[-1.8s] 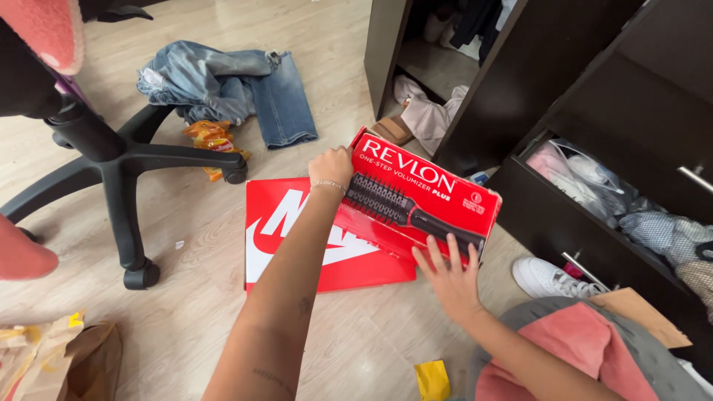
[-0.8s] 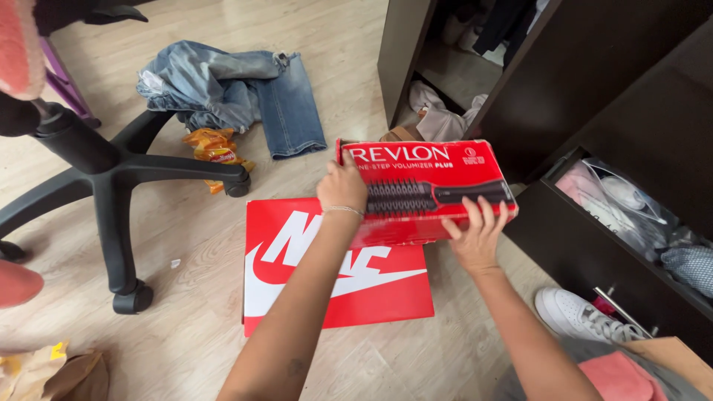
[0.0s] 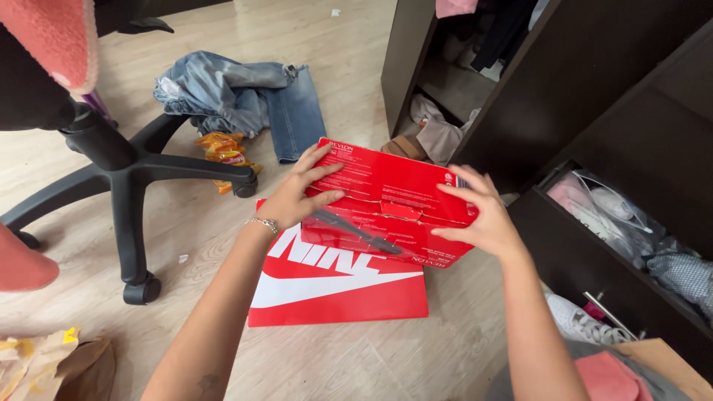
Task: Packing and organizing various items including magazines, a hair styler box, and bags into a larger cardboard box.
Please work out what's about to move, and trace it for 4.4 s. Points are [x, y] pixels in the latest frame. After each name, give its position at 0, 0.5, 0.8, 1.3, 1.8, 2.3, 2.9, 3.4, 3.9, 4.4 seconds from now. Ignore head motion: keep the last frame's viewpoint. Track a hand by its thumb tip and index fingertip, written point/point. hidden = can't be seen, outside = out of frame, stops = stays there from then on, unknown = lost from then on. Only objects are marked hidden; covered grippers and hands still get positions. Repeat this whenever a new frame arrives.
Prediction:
red Revlon hair styler box: [388, 200] [392, 193] [366, 213] [345, 232] [291, 230] [158, 327] [200, 318] hidden hidden hidden
left hand: [342, 202]/[343, 167] [340, 221]/[338, 156] [296, 240]/[258, 184] [304, 301]/[272, 265] [218, 254]/[234, 251] [156, 400]/[157, 379] [221, 337]/[151, 328] [582, 376]/[595, 307] outside/[600, 389] outside
right hand: [437, 239]/[435, 193] [436, 229]/[471, 183] [429, 257]/[444, 232] [404, 296]/[427, 275] [361, 240]/[361, 230] [217, 246]/[225, 220] [311, 328]/[298, 302] outside outside outside

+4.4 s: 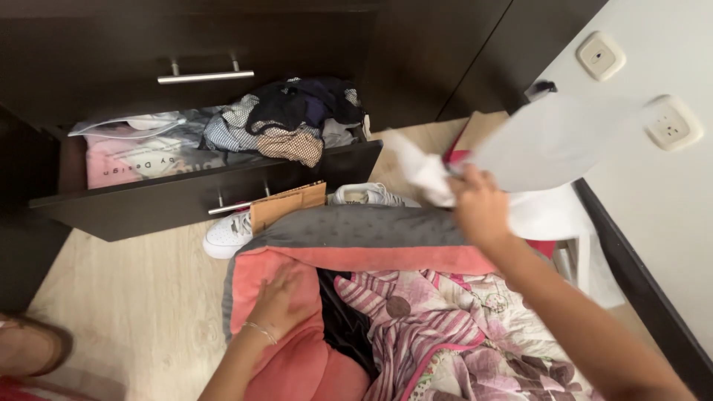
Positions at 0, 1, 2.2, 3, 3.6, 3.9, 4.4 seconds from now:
white Dreamer shopping bag: [518, 162] [268, 257] [241, 259] [239, 264] [238, 248] outside outside
brown paper bag with pink ela logo: [477, 139] [477, 139] [477, 139] [477, 161] [453, 81] outside [67, 279]
left hand: [309, 310]/[298, 274] [181, 325]/[179, 309] [290, 306]/[253, 263] [319, 328]/[300, 284] [246, 288]/[204, 233] [110, 314]/[96, 252] outside
right hand: [461, 193]/[451, 181] [337, 265]/[356, 220] [307, 275]/[302, 265] [446, 170]/[449, 160] [437, 176]/[426, 160] [185, 311]/[185, 287] [218, 248]/[177, 246]

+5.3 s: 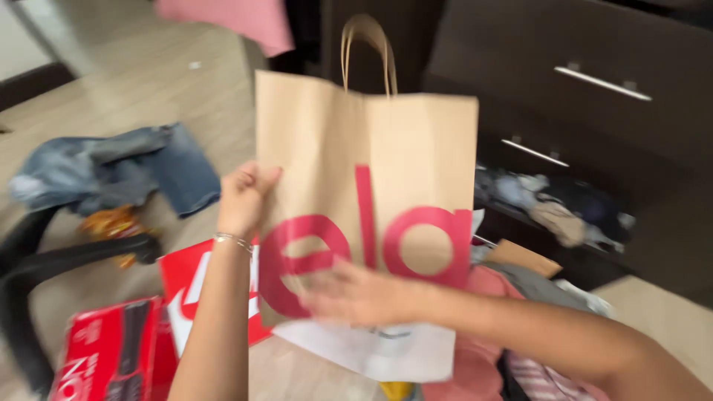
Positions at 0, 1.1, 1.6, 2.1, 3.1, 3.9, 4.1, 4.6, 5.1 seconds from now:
brown paper bag with pink ela logo: [365, 200] [201, 231] [230, 223] [235, 222] [222, 232] [255, 241] [260, 243] [265, 240] [300, 133]
left hand: [278, 176]/[278, 177] [332, 222]/[332, 215] [287, 194]/[283, 187] [276, 231]/[279, 230] [233, 297]/[241, 270] [217, 272]/[188, 280] [268, 262]/[222, 249] [268, 271]/[245, 248] [246, 197]/[143, 129]
right hand: [341, 313]/[314, 311] [343, 237]/[342, 208] [341, 226]/[344, 219] [367, 188]/[357, 162] [355, 220]/[337, 172] [320, 340]/[293, 304] [330, 262]/[335, 256] [344, 231]/[343, 226] [396, 165]/[383, 147]

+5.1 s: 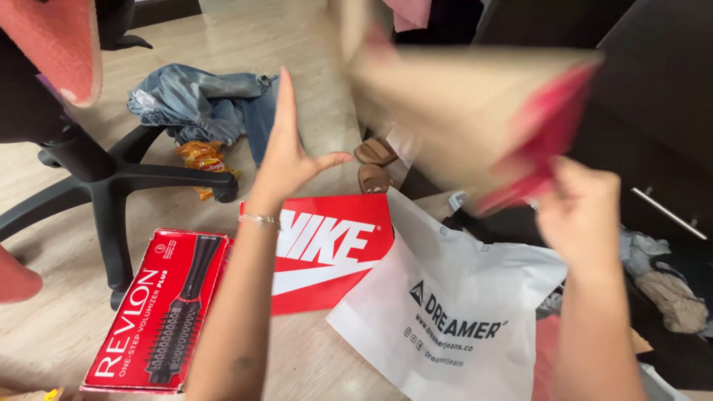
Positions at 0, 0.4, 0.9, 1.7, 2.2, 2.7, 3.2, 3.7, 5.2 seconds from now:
brown paper bag with pink ela logo: [474, 117] [381, 232] [377, 218] [374, 231] [399, 221] [396, 215] [383, 201] [403, 253] [372, 216]
left hand: [352, 162]/[282, 68] [319, 261]/[354, 238] [307, 280]/[317, 257] [298, 251]/[284, 249] [323, 248]/[309, 238] [319, 221]/[310, 234] [271, 249]/[267, 221] [284, 301]/[298, 290] [298, 243]/[300, 248]
right hand: [527, 177]/[520, 153] [414, 296]/[389, 275] [415, 304]/[394, 284] [438, 230]/[440, 221] [477, 225]/[477, 215] [470, 221]/[472, 214] [456, 249]/[451, 241] [467, 247]/[469, 241] [292, 216]/[292, 174]

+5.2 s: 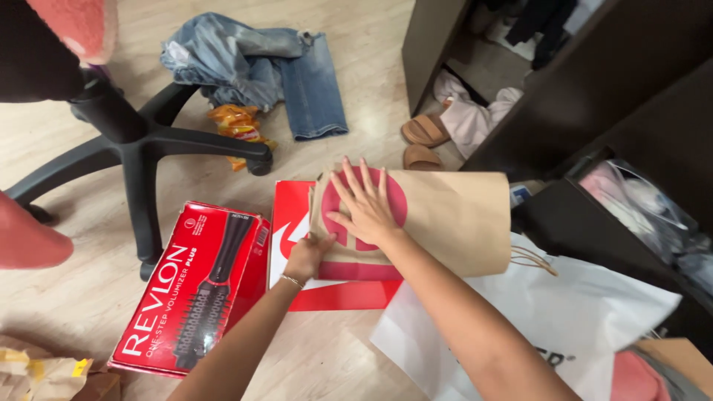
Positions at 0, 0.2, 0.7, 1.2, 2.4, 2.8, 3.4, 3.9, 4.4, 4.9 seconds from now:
brown paper bag with pink ela logo: [412, 223] [411, 225] [409, 228] [384, 230] [388, 226] [405, 246] [384, 252] [378, 253] [378, 250] [381, 199]
left hand: [329, 242]/[330, 246] [335, 240]/[318, 265] [375, 215]/[343, 173] [359, 210]/[331, 173] [369, 331]/[327, 260] [287, 289]/[303, 249] [322, 252]/[343, 206] [328, 286]/[340, 273] [335, 291]/[358, 261] [350, 236]/[342, 242]
right hand: [327, 217]/[331, 173] [326, 214]/[333, 172] [345, 207]/[347, 174] [450, 222]/[459, 207] [406, 264]/[402, 244] [455, 265]/[455, 263] [424, 246]/[429, 255] [431, 267]/[402, 247] [425, 269]/[403, 251] [417, 224]/[414, 223]

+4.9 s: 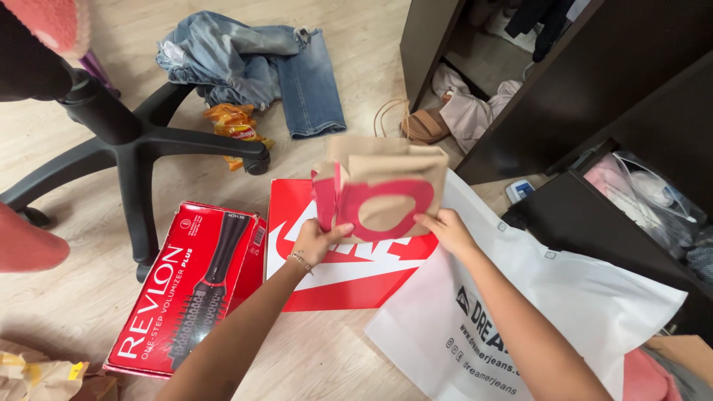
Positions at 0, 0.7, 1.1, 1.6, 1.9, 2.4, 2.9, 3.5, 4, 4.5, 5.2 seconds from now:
red Nike shoebox with hinged lid: [345, 251] [345, 251] [345, 251] [345, 251] [345, 251] [345, 251] [345, 251] [352, 264] [351, 261] [342, 188] [275, 136]
brown paper bag with pink ela logo: [381, 192] [375, 192] [372, 193] [370, 199] [372, 196] [376, 194] [458, 263] [510, 252] [524, 246] [466, 237] [332, 236]
left hand: [351, 227]/[344, 233] [358, 201]/[332, 209] [358, 207]/[332, 211] [398, 238]/[374, 171] [393, 235]/[368, 170] [394, 236]/[359, 171] [298, 233]/[268, 220] [306, 269]/[280, 303] [284, 252]/[290, 274] [235, 200]/[261, 204] [179, 191]/[217, 199]
right hand: [415, 216]/[413, 215] [409, 196]/[428, 197] [351, 189]/[364, 152] [372, 186]/[373, 161] [376, 184]/[411, 159] [390, 189]/[393, 176] [488, 273]/[483, 262] [534, 271]/[531, 262] [550, 266]/[547, 257] [498, 244]/[498, 230] [355, 234]/[369, 234]

